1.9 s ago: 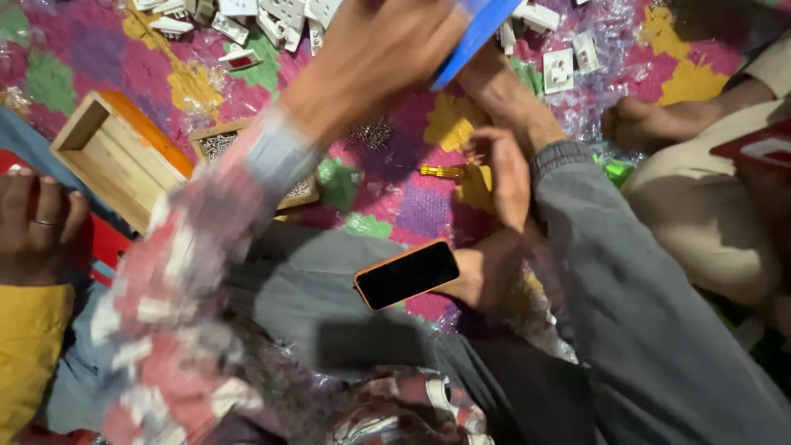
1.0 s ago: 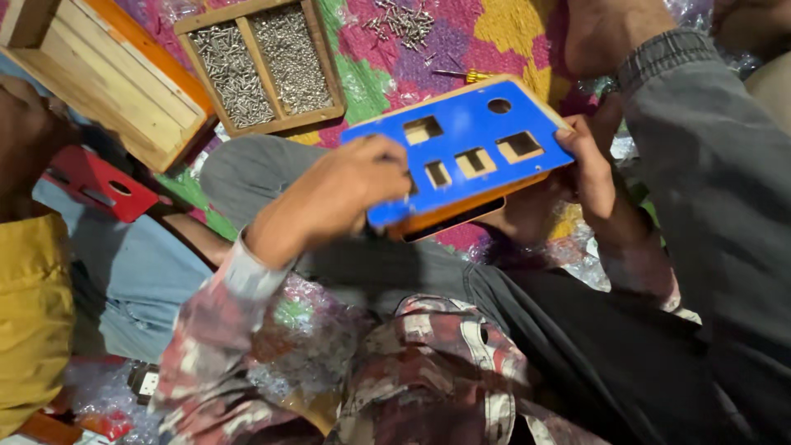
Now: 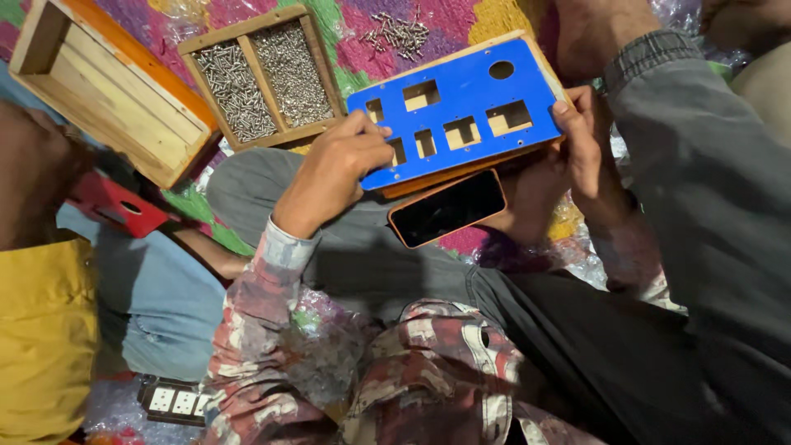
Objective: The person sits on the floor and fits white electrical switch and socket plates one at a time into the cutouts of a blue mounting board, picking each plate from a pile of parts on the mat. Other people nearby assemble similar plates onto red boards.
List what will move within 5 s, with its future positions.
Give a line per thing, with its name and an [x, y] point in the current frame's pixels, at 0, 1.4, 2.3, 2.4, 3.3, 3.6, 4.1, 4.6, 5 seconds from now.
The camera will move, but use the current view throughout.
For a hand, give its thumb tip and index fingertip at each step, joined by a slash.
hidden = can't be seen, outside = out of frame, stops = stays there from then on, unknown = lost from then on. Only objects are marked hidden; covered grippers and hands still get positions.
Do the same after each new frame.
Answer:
blue mounting board: [452, 115] [403, 111] [471, 134] [472, 130] [445, 114] [447, 108] [446, 106] [447, 108] [436, 80]
wooden box with orange sides: [460, 120] [412, 99] [477, 103] [475, 101] [454, 95] stops
left hand: [371, 172]/[383, 163] [359, 194]/[357, 191] [406, 182]/[411, 172] [402, 179]/[406, 170] [413, 182]/[399, 147] [403, 83]/[366, 45] [391, 90]/[367, 64] [388, 78]/[389, 73] [398, 53]/[413, 47]
right hand: [564, 103]/[556, 111] [492, 54]/[505, 11] [541, 105]/[535, 73] [539, 98]/[533, 74] [489, 110]/[508, 69] [478, 120]/[496, 75] [479, 121]/[497, 69] [463, 61]/[459, 28] [496, 165]/[488, 131]

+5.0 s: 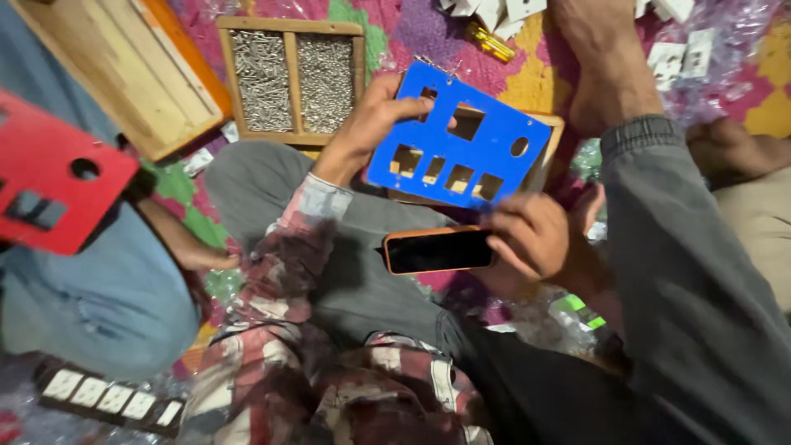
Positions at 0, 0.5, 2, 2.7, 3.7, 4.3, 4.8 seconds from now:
blue mounting board: [457, 140] [493, 83] [512, 81] [503, 81] [492, 43] [532, 33] [551, 76]
white indicator plate with red lens: hidden hidden [554, 104] [576, 101] [582, 63] [514, 104] [500, 82]
left hand: [430, 106]/[443, 104] [490, 36]/[502, 30] [431, 21]/[488, 37] [438, 43]/[485, 35] [409, 67]/[454, 10] [410, 33]/outside [472, 117]/[502, 89]
right hand: [495, 233]/[497, 202] [512, 101]/[517, 65] [594, 94]/[580, 103] [617, 67]/[618, 85] [566, 105]/[577, 42] [515, 133]/[529, 78] [496, 117]/[525, 56]

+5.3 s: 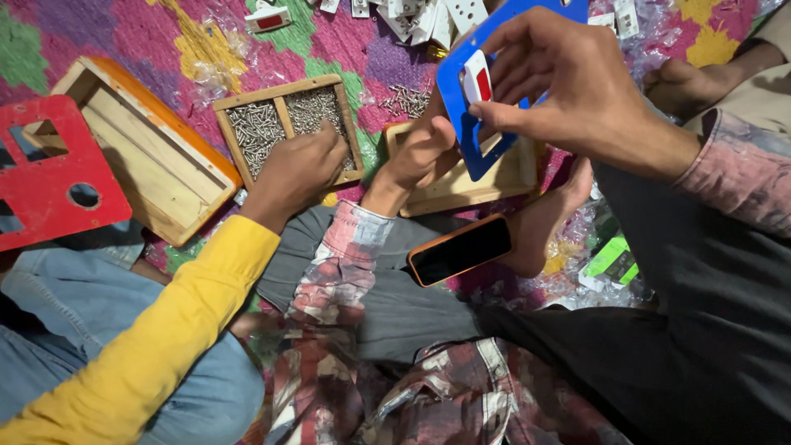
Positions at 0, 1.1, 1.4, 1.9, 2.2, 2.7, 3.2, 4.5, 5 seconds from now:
blue mounting board: [509, 72] [513, 76] [485, 70] [460, 93] [464, 103] [451, 94] [461, 70] [475, 90] [499, 66]
white indicator plate with red lens: [478, 82] [461, 89] [423, 84] [388, 79] [396, 81] [386, 78] [430, 43] hidden [446, 35]
left hand: [441, 130]/[474, 62] [440, 145]/[443, 40] [430, 96]/[408, 61] [396, 86]/[395, 69] [408, 89]/[406, 80] [402, 82]/[387, 61] [439, 42]/[414, 12] [439, 62]/[422, 32] [437, 62]/[416, 33]
right hand: [479, 110]/[489, 51] [489, 141]/[472, 60] [483, 147]/[455, 66] [518, 131]/[515, 74] [523, 135]/[517, 89] [521, 144]/[512, 106] [501, 164]/[461, 136] unknown

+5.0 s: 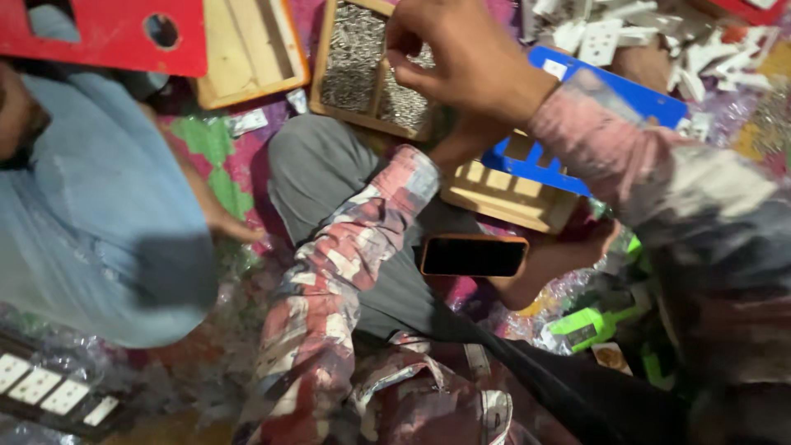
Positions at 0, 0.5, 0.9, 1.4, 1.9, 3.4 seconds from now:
blue mounting board: [581, 124] [589, 133] [660, 162] [742, 194] [735, 192] [743, 193]
white indicator plate with red lens: [552, 72] [546, 90] [633, 113] [696, 147] [685, 146] [686, 172]
small metal screw: hidden hidden hidden [782, 165] [765, 153] hidden
left hand: [533, 89]/[526, 55] [548, 99]/[550, 54] [635, 126]/[664, 76] [690, 164]/[733, 105] [678, 164]/[722, 102] [680, 189]/[734, 128]
right hand: [407, 67]/[406, 51] [581, 56]/[581, 39] [752, 133]/[779, 115] [787, 182]/outside [763, 170]/outside [726, 171]/[790, 153]

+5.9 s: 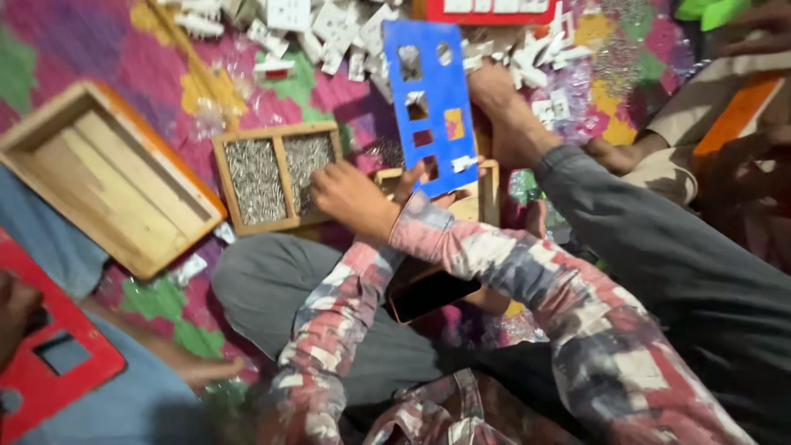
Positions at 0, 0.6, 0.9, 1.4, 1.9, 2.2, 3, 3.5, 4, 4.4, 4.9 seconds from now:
blue mounting board: hidden [387, 66] [326, 92] [311, 103] [324, 89] [298, 63] [313, 85] [312, 87] [314, 87] stops
white indicator plate with red lens: hidden [417, 103] [386, 120] [378, 130] [395, 125] [380, 127] [385, 123] stops
right hand: [462, 144]/[458, 100] [384, 120]/[380, 89] [432, 101]/[433, 86] [413, 117]/[412, 106] [412, 119]/[417, 111] [407, 123]/[419, 111] [401, 132]/[420, 118] [402, 135]/[408, 109] [402, 133]/[414, 122] [405, 134]/[420, 113] [398, 135]/[419, 92]

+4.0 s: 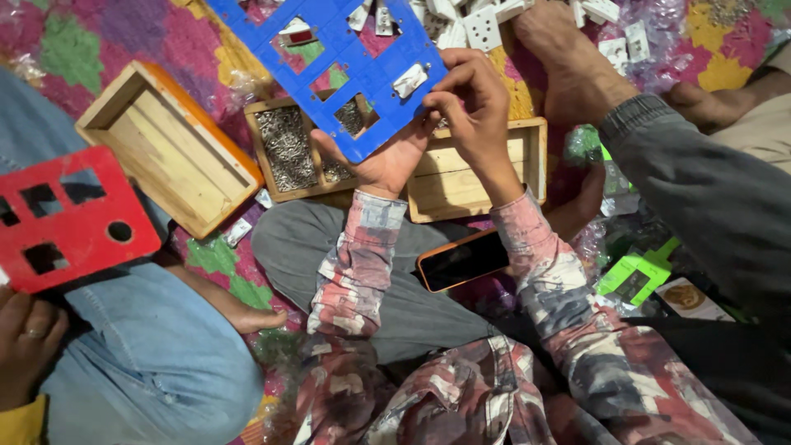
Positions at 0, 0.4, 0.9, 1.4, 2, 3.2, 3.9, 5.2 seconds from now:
blue mounting board: [331, 47] [332, 48] [336, 51] [459, 51] [474, 70] [521, 91] [505, 98] [451, 56]
white indicator plate with red lens: [409, 80] [410, 80] [411, 80] [410, 79] [447, 122] [493, 140] [478, 141] [438, 105]
left hand: [308, 136]/[390, 73] [310, 136]/[395, 75] [329, 142]/[391, 67] [454, 113]/[379, 51] [456, 118]/[455, 74] [502, 139]/[500, 101] [489, 139]/[489, 102] [449, 96]/[435, 56]
right hand: [426, 91]/[437, 78] [428, 91]/[444, 67] [423, 93]/[443, 41] [488, 50]/[492, 22] [522, 45]/[513, 31] [388, 131]/[387, 113] [325, 179]/[300, 158] [460, 102]/[469, 92]

